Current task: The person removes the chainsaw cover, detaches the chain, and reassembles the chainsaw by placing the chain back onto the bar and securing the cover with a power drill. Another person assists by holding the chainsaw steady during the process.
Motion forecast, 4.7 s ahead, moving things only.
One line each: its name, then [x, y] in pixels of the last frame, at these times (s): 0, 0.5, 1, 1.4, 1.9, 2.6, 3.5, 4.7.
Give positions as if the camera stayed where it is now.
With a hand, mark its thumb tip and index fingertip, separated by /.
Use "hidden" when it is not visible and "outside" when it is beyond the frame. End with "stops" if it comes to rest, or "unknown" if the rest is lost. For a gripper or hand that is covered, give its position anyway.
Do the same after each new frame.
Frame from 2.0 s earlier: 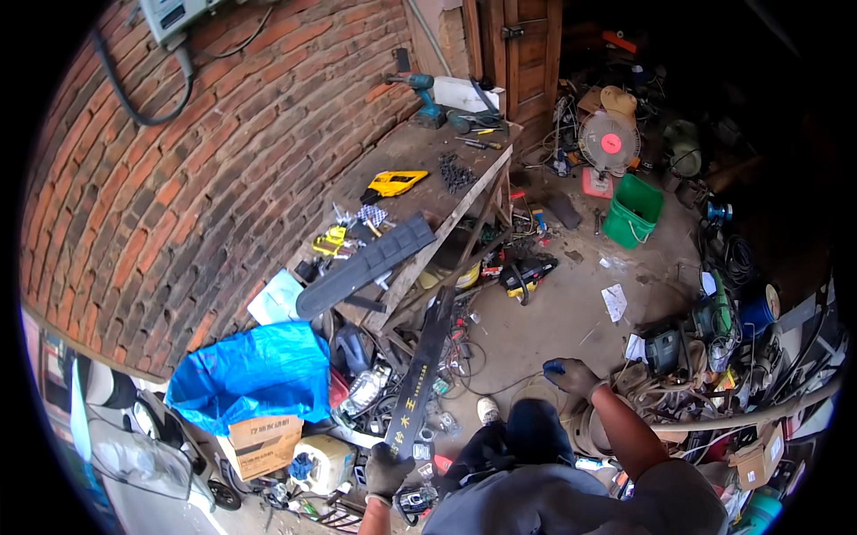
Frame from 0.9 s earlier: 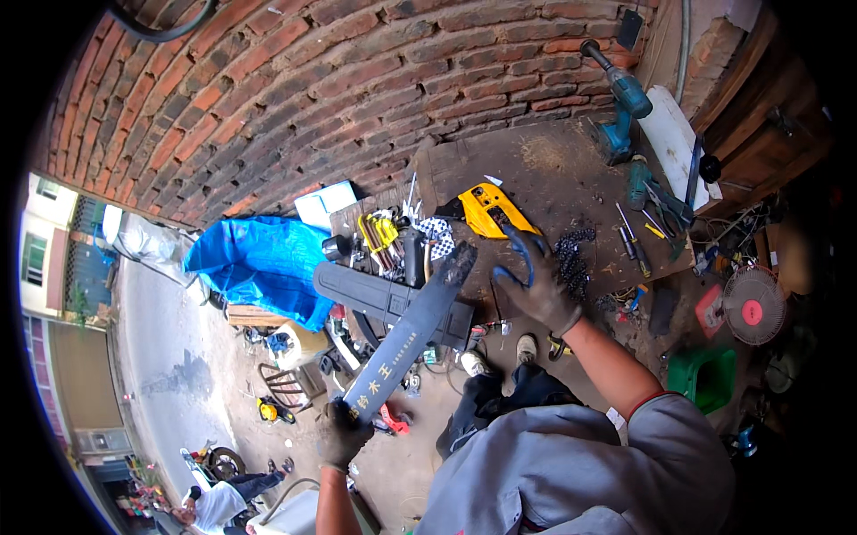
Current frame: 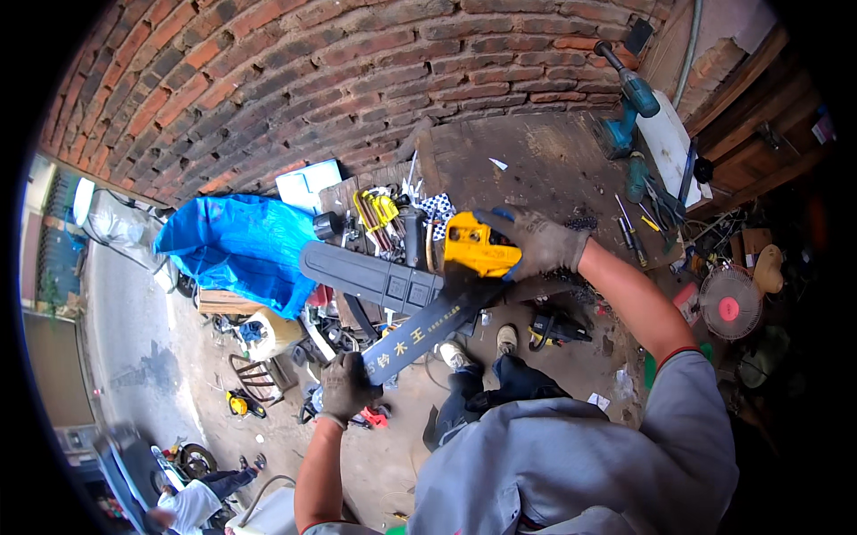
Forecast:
chainsaw guide bar with yellow lettering: [422, 332] [438, 320] [439, 320] [439, 322] [440, 325] [450, 312] [438, 320] [440, 322]
yellow chainsaw side cover: [479, 247] [489, 291] [479, 277] [482, 274] [482, 278] [496, 258] [480, 268] [479, 271]
metal saw chain: [580, 225] [580, 225] [580, 225] [580, 225] [580, 225] [580, 225] [559, 245] [664, 152]
left hand: [377, 389]/[361, 363] [400, 365]/[387, 336] [405, 373]/[390, 352] [410, 375]/[393, 354] [415, 378]/[397, 356] [422, 367]/[402, 341] [414, 376]/[394, 357] [417, 380]/[394, 357]
right hand: [508, 277]/[483, 213] [524, 318]/[479, 268] [595, 185]/[599, 181] [585, 188]/[595, 182] [578, 184]/[581, 173] [493, 281]/[479, 261] [558, 285]/[552, 245] [662, 168]/[656, 154]

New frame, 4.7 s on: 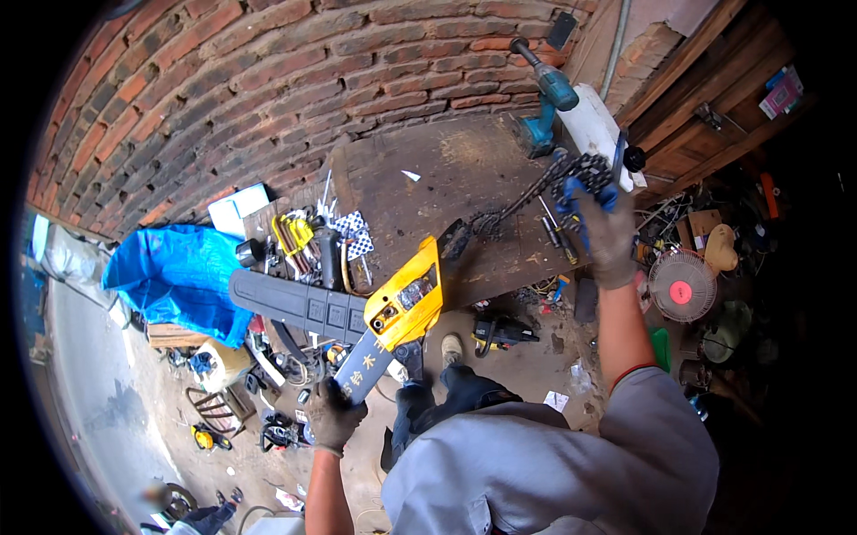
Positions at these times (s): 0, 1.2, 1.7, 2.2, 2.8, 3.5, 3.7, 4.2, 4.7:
chainsaw guide bar with yellow lettering: [374, 350] [364, 360] [352, 361] [352, 359] [362, 368] [358, 364] [359, 365] [351, 364] [352, 356]
yellow chainsaw side cover: [406, 298] [382, 307] [369, 303] [370, 301] [369, 303] [366, 300] [364, 303] [357, 299] [361, 289]
metal saw chain: [573, 174] [492, 240] stops
thick dark impact socket: [524, 51] [524, 51] [524, 51] [524, 51] [518, 50] [511, 51] [512, 44] [558, 121] [524, 210]
slim metal socket: [550, 233] [550, 233] [550, 233] [550, 233] [550, 233] [550, 233] [550, 233] [550, 233] [564, 190]
left hand: [359, 406]/[335, 387] [356, 421]/[333, 407] [351, 418]/[328, 405] [351, 415]/[329, 405] [375, 419]/[350, 414] [369, 416]/[344, 408] [371, 417]/[346, 412] [364, 416]/[340, 411] [367, 408]/[341, 402]
right hand: [571, 190]/[565, 175] [524, 240]/[534, 232] [511, 243]/[525, 227] [553, 180]/[565, 170] [519, 62]/[525, 60] [517, 62]/[528, 65] [511, 55]/[525, 61] [554, 135]/[564, 128] [535, 231]/[545, 219]

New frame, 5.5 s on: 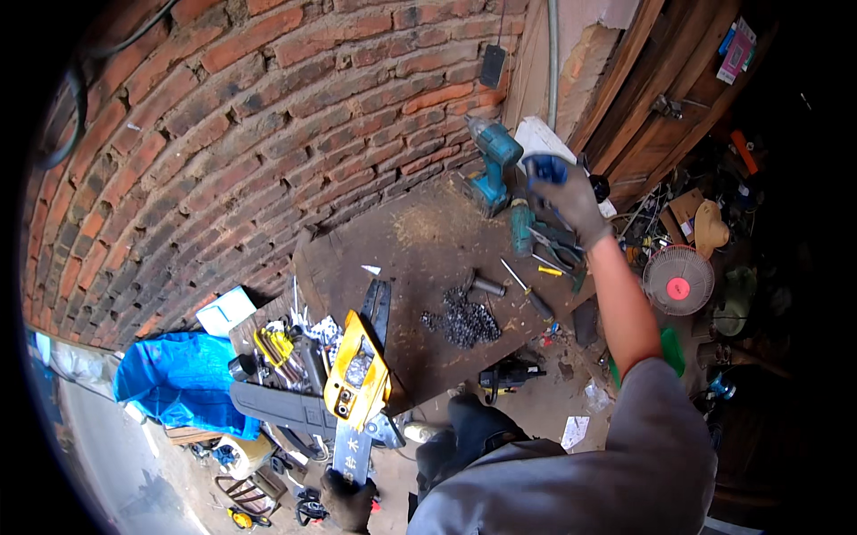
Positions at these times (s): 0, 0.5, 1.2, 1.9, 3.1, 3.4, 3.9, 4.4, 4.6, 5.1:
chainsaw guide bar with yellow lettering: [354, 435] [359, 444] [359, 438] [349, 434] [360, 426] [356, 424] [351, 447] [349, 501] outside outside
yellow chainsaw side cover: [358, 373] [345, 380] [347, 376] [339, 367] [353, 331] [349, 326] [321, 349] [282, 433] [273, 484] outside
metal saw chain: [465, 318] [465, 318] [465, 318] [461, 320] [340, 377] [336, 380] [338, 393] [313, 460] [307, 504] outside
teal cordless impact wrench: [495, 156] [495, 156] [495, 156] [495, 156] [495, 156] [495, 156] [504, 161] [505, 118] [482, 145] [325, 413]
slim metal socket: [528, 167] [463, 112] [463, 118] [455, 112] [455, 112] [455, 112] [472, 114] [401, 171] [359, 210] [240, 347]
left hand: [366, 483]/[346, 480] [383, 482]/[365, 486] [377, 479]/[362, 481] [372, 476]/[344, 472] [371, 470]/[344, 466] [370, 470]/[343, 466] [377, 486]/[352, 488] [386, 532]/[358, 534] outside outside
right hand: [529, 183]/[528, 169] [454, 102]/[458, 99] [446, 111]/[444, 114] [472, 348]/[473, 300] [385, 399]/[352, 383] [395, 393]/[361, 373] [495, 165]/[498, 163] [493, 117]/[483, 115] [474, 133]/[458, 130] [325, 385]/[303, 368]

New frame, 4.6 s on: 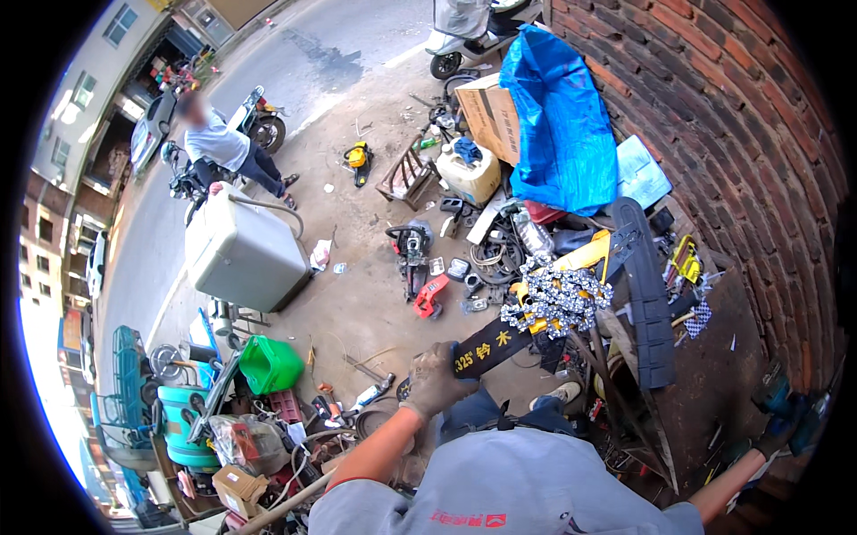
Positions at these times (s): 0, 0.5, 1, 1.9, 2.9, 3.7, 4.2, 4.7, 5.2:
chainsaw guide bar with yellow lettering: [509, 334] [348, 285] [287, 234] [274, 147] [319, 103] [364, 120] stops
yellow chainsaw side cover: [583, 261] [388, 219] [309, 180] [295, 116] [347, 91] [381, 115] stops
metal saw chain: [558, 300] [394, 256] [316, 208] [293, 132] [337, 99] [379, 115] stops
teal cordless impact wrench: [793, 415] [693, 341] [425, 186] [324, 161] [310, 182] [341, 219] [331, 182] stops
slim metal socket: [789, 347] [767, 284] [471, 122] [359, 138] [329, 192] [351, 237] stops
left hand: [473, 380]/[455, 347] [325, 325]/[315, 305] [272, 263]/[264, 255] [261, 164]/[259, 160] [305, 110]/[308, 103] [351, 125]/[354, 121] stops
right hand: [797, 406]/[799, 394] [710, 338]/[715, 314] [454, 182]/[447, 182] [339, 166]/[352, 162] [314, 191]/[321, 193] [344, 229]/[346, 228] [363, 152]/[367, 159] [371, 147]/[376, 151] [364, 155]/[371, 160]

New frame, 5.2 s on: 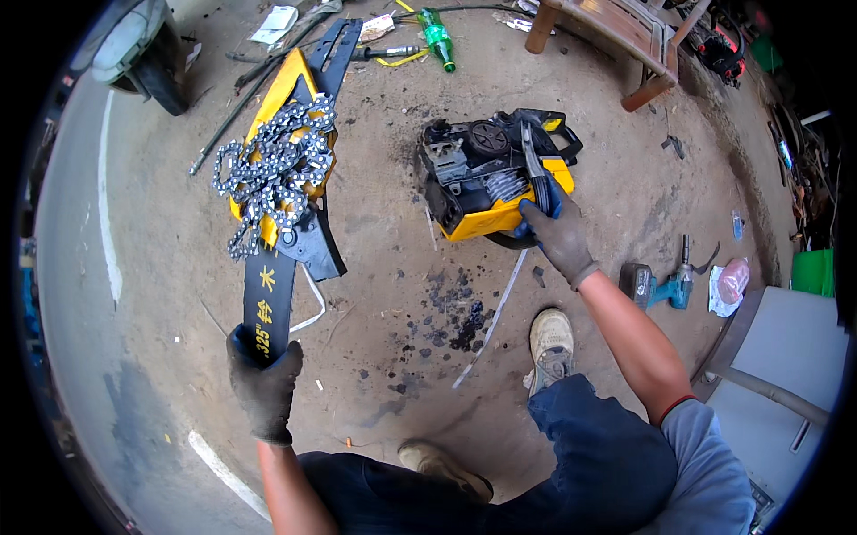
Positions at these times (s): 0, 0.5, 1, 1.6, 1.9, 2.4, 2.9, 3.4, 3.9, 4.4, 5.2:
chainsaw guide bar with yellow lettering: [270, 265] [278, 265] [287, 268] [336, 252] [364, 253] [342, 259] [336, 271] [331, 321] [395, 325] [401, 239] [293, 200]
yellow chainsaw side cover: [281, 114] [299, 100] [318, 104] [391, 86] [428, 86] [375, 93] [340, 186] [347, 293] [466, 311] [652, 204] [656, 207]
metal saw chain: [277, 167] [278, 164] [294, 174] [367, 142] [418, 136] [393, 138] [283, 294] stops
yellow and black chainsaw body: [495, 177] [501, 176] [496, 178] [520, 186] stops
left hand: [292, 346]/[263, 331] [298, 349]/[269, 332] [300, 355]/[271, 337] [329, 343]/[297, 319] [351, 349]/[314, 317] [339, 355]/[302, 323] [322, 362]/[281, 334] [311, 385]/[279, 353] [340, 387]/[314, 351] [323, 357]/[292, 324] [195, 317]/[160, 274]
right hand: [524, 208]/[539, 179] [533, 229]/[566, 180] [533, 194]/[558, 161] [477, 367]/[482, 316] [533, 315]/[539, 264] [533, 282]/[535, 241] [389, 222]/[414, 188] [443, 308]/[327, 234] [509, 339]/[424, 271] [648, 245]/[658, 170] [455, 103]/[398, 36]

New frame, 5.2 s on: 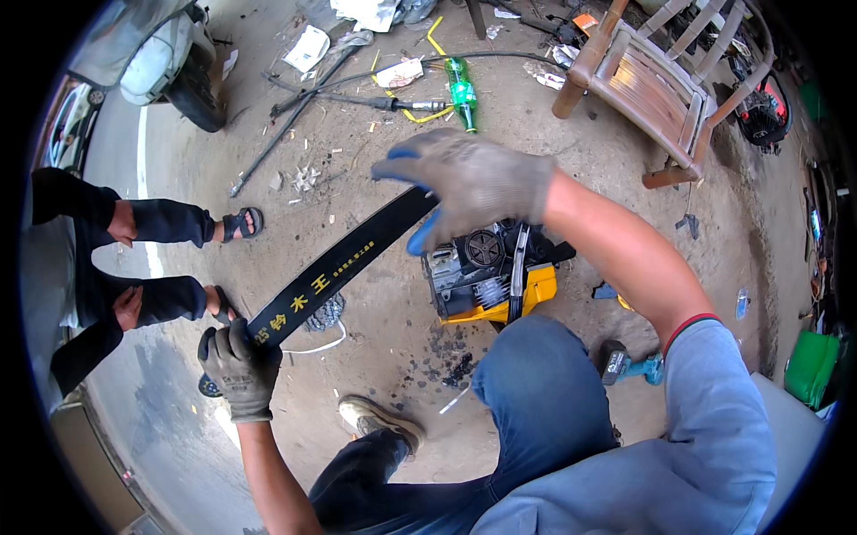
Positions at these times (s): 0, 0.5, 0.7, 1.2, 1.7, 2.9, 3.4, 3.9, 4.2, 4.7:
chainsaw guide bar with yellow lettering: [328, 274] [317, 328] [371, 296] [328, 283] [348, 284] [356, 285] [361, 284] [361, 271] [357, 282] [370, 309]
left hand: [261, 345]/[240, 323] [257, 347]/[244, 340] [268, 373]/[255, 340] [268, 339]/[263, 295] [271, 320]/[270, 279] [294, 319]/[296, 280] [312, 325]/[299, 273] [345, 305]/[329, 257] [360, 310]/[341, 273] [369, 330]/[355, 302]
right hand: [434, 238]/[396, 170] [358, 322]/[337, 314] [342, 335]/[318, 317] [317, 379]/[295, 350] [295, 401]/[279, 372] [297, 413]/[289, 385] [301, 403]/[284, 376] [283, 403]/[269, 376] [307, 413]/[297, 381] [468, 447]/[487, 407]

